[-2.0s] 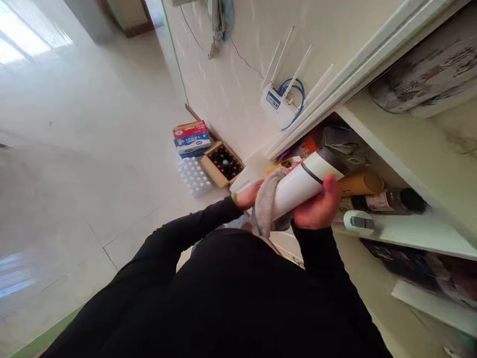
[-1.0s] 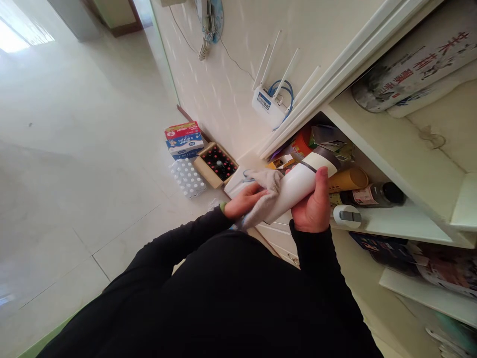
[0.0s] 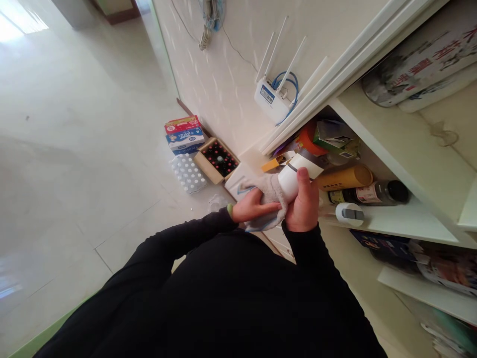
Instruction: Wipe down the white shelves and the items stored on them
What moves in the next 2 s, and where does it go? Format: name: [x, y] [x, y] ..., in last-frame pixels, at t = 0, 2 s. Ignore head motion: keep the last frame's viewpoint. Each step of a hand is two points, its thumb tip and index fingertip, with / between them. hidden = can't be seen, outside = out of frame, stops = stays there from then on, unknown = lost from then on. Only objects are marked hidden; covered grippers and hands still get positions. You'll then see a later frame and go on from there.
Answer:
grey cleaning cloth: [268, 197] [256, 177]
left hand: [283, 206]/[277, 190] [289, 193]/[275, 175]

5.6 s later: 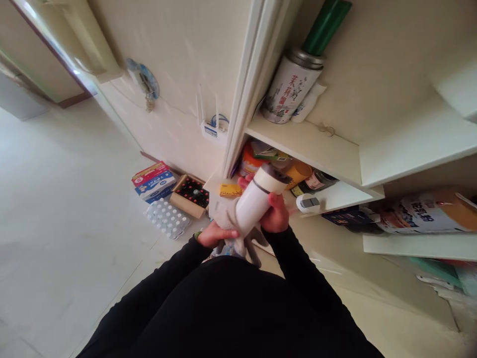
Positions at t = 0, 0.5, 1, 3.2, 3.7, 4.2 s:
white thermos with brown lid: [256, 200] [280, 216] [300, 230] hidden [356, 218] [356, 218]
grey cleaning cloth: [231, 225] [247, 230] [261, 234] [313, 230] [321, 240] [321, 236]
small piece of string: [326, 129] [326, 129] [326, 129] [326, 129] [335, 129] [338, 126]

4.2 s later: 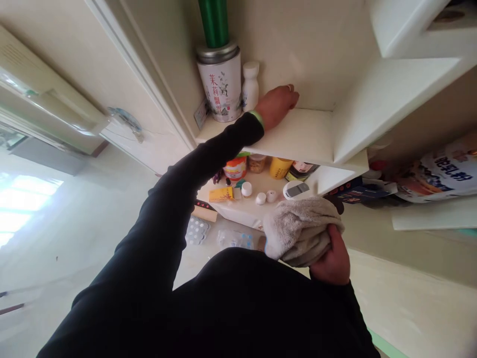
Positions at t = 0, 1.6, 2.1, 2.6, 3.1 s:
grey cleaning cloth: [300, 231] [307, 219] [302, 193] [295, 157] [271, 182]
small green canister: [214, 22] [214, 22] [211, 15] [261, 166] [255, 189]
left hand: [285, 104]/[292, 109] [261, 173]/[260, 173] [220, 21]/outside [275, 187]/[270, 150] [262, 207]/[262, 174]
right hand: [328, 217]/[315, 216] [328, 212]/[316, 203] unknown

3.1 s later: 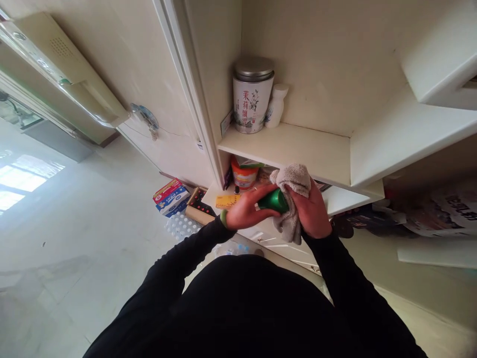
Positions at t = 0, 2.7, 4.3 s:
grey cleaning cloth: [292, 197] [306, 231] hidden
small green canister: [273, 201] [257, 213] hidden
white tea tin with metal lid: [252, 96] [252, 96] [270, 213]
left hand: [280, 220]/[281, 188] [249, 137]/[230, 110] [278, 236]/[270, 182]
right hand: [283, 186]/[285, 174] [306, 231]/[312, 215] unknown

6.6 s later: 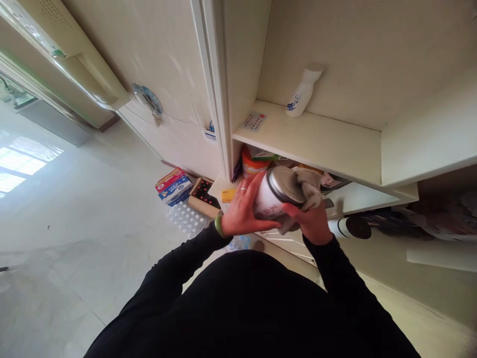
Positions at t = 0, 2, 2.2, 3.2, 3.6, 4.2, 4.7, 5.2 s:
grey cleaning cloth: [308, 189] [325, 199] [360, 198] [321, 203] [335, 186] [284, 202] [294, 238] [295, 228]
white tea tin with metal lid: [276, 194] [291, 192] [297, 220] [278, 202] [286, 217] [269, 204] [271, 215] [273, 218]
left hand: [280, 225]/[266, 171] [281, 219]/[265, 168] [271, 244]/[276, 178] [273, 232]/[265, 167] [272, 238]/[279, 178] [275, 225]/[272, 175] [272, 241]/[273, 187] [276, 245]/[275, 187]
right hand: [278, 201]/[294, 178] [304, 200]/[322, 186] [336, 208]/[335, 180] [313, 200]/[310, 183] [330, 185]/[312, 172] [277, 197]/[273, 187] [291, 176]/[279, 174] [287, 202]/[280, 177]

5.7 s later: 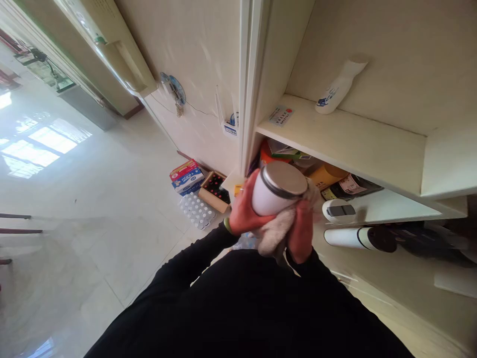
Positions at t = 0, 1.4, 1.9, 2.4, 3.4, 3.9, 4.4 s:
grey cleaning cloth: [279, 229] [287, 231] [287, 228] [256, 222] [341, 208] [368, 242] [360, 240]
white tea tin with metal lid: [276, 191] [228, 166] [229, 170] [233, 174] stops
small printed card: [280, 115] [280, 115] [280, 115] [280, 115] [280, 115] [280, 115] [290, 124]
left hand: [281, 219]/[256, 169] [237, 181]/[217, 163] [242, 183]/[218, 165] [245, 190]/[224, 187] [310, 178]/[314, 174] [280, 143]/[283, 125] [283, 131]/[283, 135]
right hand: [297, 201]/[290, 182] [300, 214]/[296, 208] [300, 212]/[297, 205] [262, 205]/[262, 206] [355, 203]/[359, 189] [393, 232]/[386, 225] [388, 228]/[378, 218]

